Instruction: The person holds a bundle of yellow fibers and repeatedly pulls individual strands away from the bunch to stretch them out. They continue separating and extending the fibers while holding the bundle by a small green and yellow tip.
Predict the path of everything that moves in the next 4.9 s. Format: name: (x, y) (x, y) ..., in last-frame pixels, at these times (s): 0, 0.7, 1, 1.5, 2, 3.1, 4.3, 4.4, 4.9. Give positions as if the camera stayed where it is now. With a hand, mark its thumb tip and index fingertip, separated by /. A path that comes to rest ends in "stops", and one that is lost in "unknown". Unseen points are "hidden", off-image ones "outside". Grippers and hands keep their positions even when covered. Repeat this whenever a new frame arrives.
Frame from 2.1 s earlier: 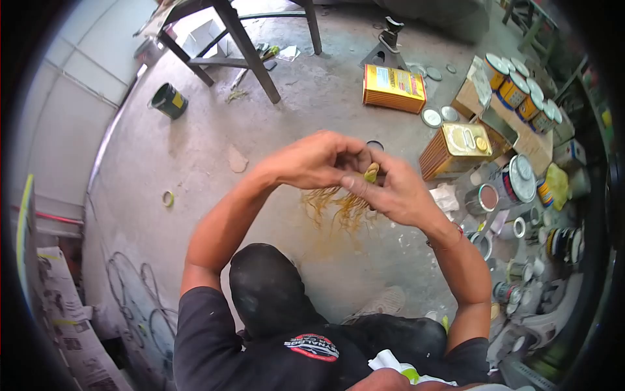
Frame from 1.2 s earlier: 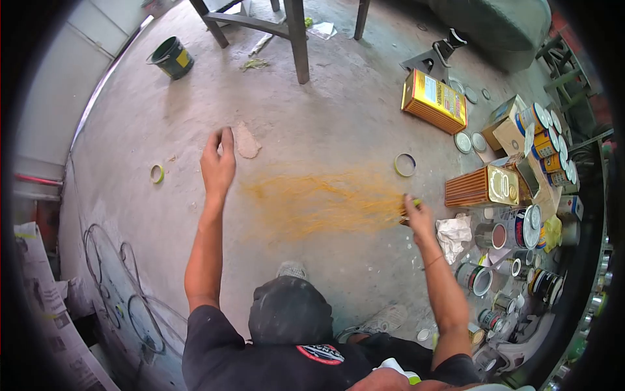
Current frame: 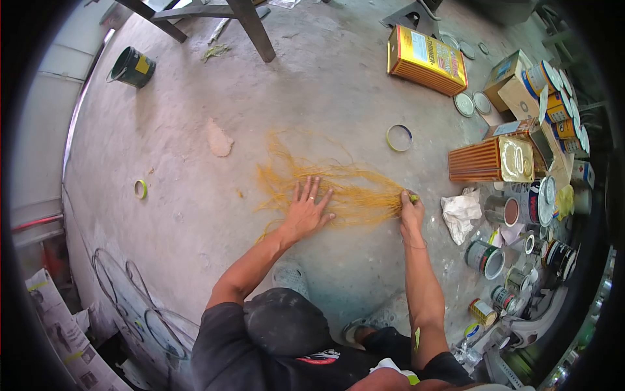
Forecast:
bundle of yellow fibers with taped tip: (344, 195) (381, 224) (497, 318) (483, 390) (467, 332) (390, 255) (417, 291) (386, 264) (161, 185)
left hand: (333, 215)/(331, 189) (405, 198)/(413, 177) (509, 284)/(517, 241) unknown
right hand: (403, 193)/(401, 191) (420, 211)/(420, 195) (559, 314)/(580, 287) unknown

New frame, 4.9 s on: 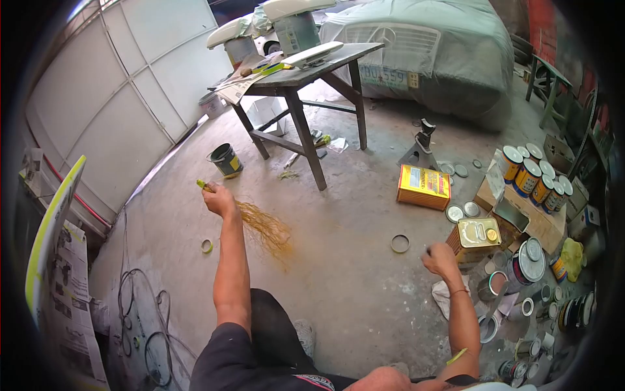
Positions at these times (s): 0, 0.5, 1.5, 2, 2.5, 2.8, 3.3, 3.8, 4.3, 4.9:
bundle of yellow fibers with taped tip: (256, 221) (337, 265) (259, 223) (357, 274) (344, 268) (346, 269) (342, 248) (292, 227) (342, 276) (282, 225)
left hand: (210, 183)/(213, 187) (362, 237)/(356, 236) (255, 181)/(256, 190) (370, 235)/(363, 242) (373, 248)/(373, 243) (371, 249)/(369, 249) (344, 204)/(344, 210) (282, 186)/(282, 195) (361, 232)/(355, 233) (245, 180)/(246, 188)
right hand: (427, 256)/(430, 255) (369, 242)/(358, 246) (428, 235)/(424, 244) (373, 244)/(367, 248) (375, 252)/(371, 254) (375, 255)/(372, 252) (374, 247)/(370, 246) (406, 254)/(407, 258) (368, 243)/(359, 247) (411, 249)/(404, 253)

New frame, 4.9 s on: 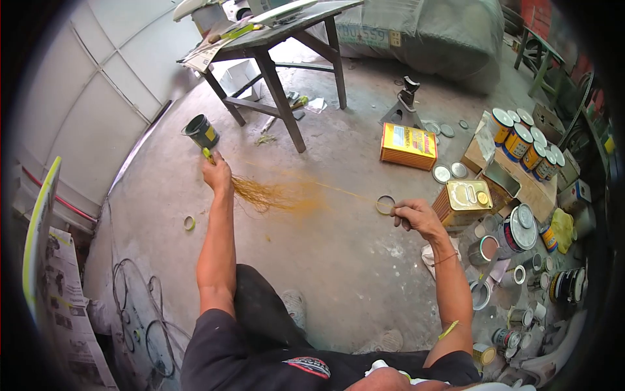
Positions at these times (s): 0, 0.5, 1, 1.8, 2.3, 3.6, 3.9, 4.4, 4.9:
bundle of yellow fibers with taped tip: (260, 193) (295, 219) (355, 248) (329, 245) (328, 243) (308, 243) (311, 207) (318, 244) (283, 206)
left hand: (216, 150)/(219, 158) (331, 181)/(325, 190) (363, 214)/(364, 200) (348, 219)/(343, 217) (347, 215)/(343, 216) (323, 187)/(319, 195) (313, 157)/(313, 169) (334, 178)/(341, 190) (267, 141)/(274, 148)
right hand: (399, 212)/(391, 216) (386, 189)/(386, 187) (366, 215)/(363, 216) (363, 208)/(361, 208) (356, 216)/(356, 216) (388, 190)/(383, 192) (362, 219)/(363, 217) (341, 216)/(335, 195) (367, 212)/(362, 214)

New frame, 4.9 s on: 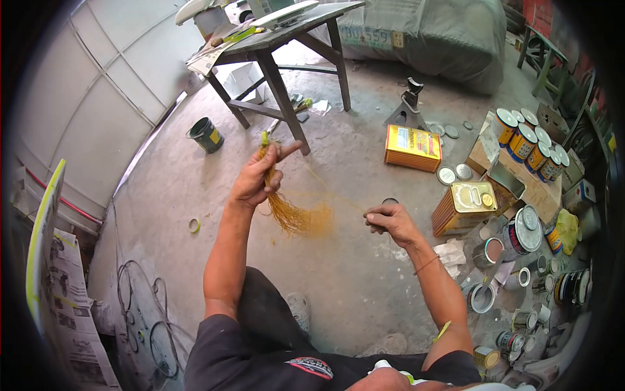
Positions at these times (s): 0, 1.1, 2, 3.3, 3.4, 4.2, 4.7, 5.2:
bundle of yellow fibers with taped tip: (285, 210) (283, 241) (263, 231) (334, 241) (336, 237) (250, 195) (328, 252) (328, 229)
left hand: (269, 145)/(276, 152) (290, 171)/(290, 180) (259, 168)/(255, 175) (350, 208)/(350, 209) (345, 200)/(345, 199) (235, 146)/(239, 157) (352, 205)/(346, 211) (339, 196)/(338, 196)
right hand: (370, 216)/(365, 217) (402, 218)/(393, 222) (405, 196)/(391, 207) (362, 215)/(354, 219) (361, 218)/(356, 221) (451, 210)/(453, 209) (353, 216)/(344, 223) (364, 215)/(359, 219)

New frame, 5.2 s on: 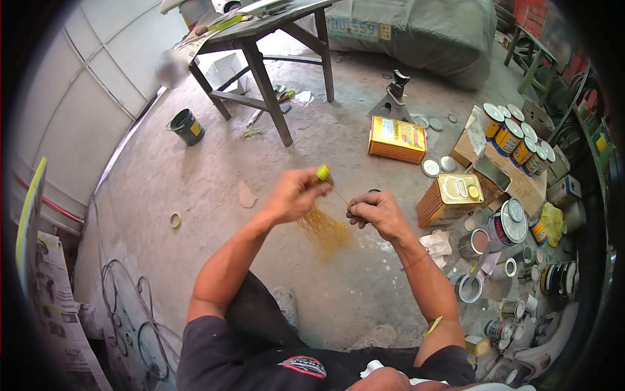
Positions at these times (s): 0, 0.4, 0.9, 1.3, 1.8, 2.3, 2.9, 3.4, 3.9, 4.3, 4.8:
bundle of yellow fibers with taped tip: (317, 222) (247, 185) (277, 198) (336, 237) (323, 233) (316, 232) (248, 190) (270, 208) (332, 238) (322, 237) (284, 202)
left hand: (329, 187)/(327, 187) (211, 136)/(216, 139) (301, 169)/(299, 173) (344, 205)/(342, 205) (340, 205)/(336, 206) (335, 186)/(322, 196) (206, 132)/(211, 145) (310, 173)/(299, 182) (347, 207)/(341, 211) (345, 207)/(343, 209) (261, 137)/(263, 143)
right hand: (354, 207)/(348, 211) (381, 208)/(377, 213) (384, 189)/(380, 190) (350, 211)/(344, 219) (350, 208)/(344, 212) (355, 212)/(347, 212) (371, 214)/(369, 213) (367, 194)/(366, 193) (351, 210)/(345, 214) (351, 210)/(346, 212) (373, 200)/(369, 200)

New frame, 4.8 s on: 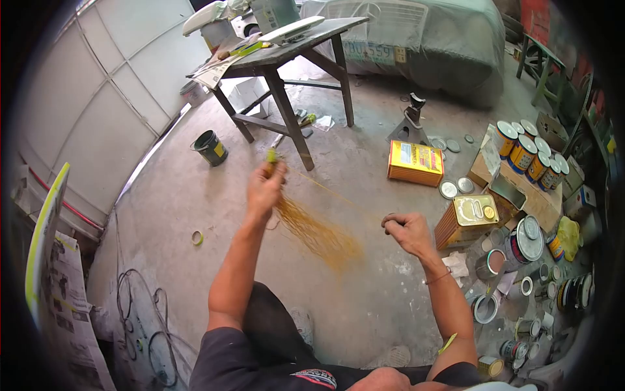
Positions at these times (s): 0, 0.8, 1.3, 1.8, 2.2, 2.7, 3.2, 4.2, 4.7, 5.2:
bundle of yellow fibers with taped tip: (305, 225) (315, 254) (346, 257) (286, 213) (265, 208) (341, 270) (324, 258) (298, 238) (335, 255) (322, 260)
left hand: (284, 164)/(286, 169) (349, 215)/(343, 222) (362, 230)/(358, 233) (255, 155)/(260, 161) (271, 169)/(269, 179) (356, 233)/(352, 234) (357, 232)/(354, 230) (340, 214)/(337, 216) (345, 222)/(347, 218) (335, 217)/(336, 223)
right hand: (389, 224)/(385, 223) (365, 225)/(364, 218) (369, 231)/(361, 236) (395, 232)/(393, 239) (416, 225)/(418, 230) (359, 235)/(358, 232) (367, 229)/(363, 230) (400, 210)/(402, 206) (396, 234)/(393, 245) (447, 204)/(452, 209)

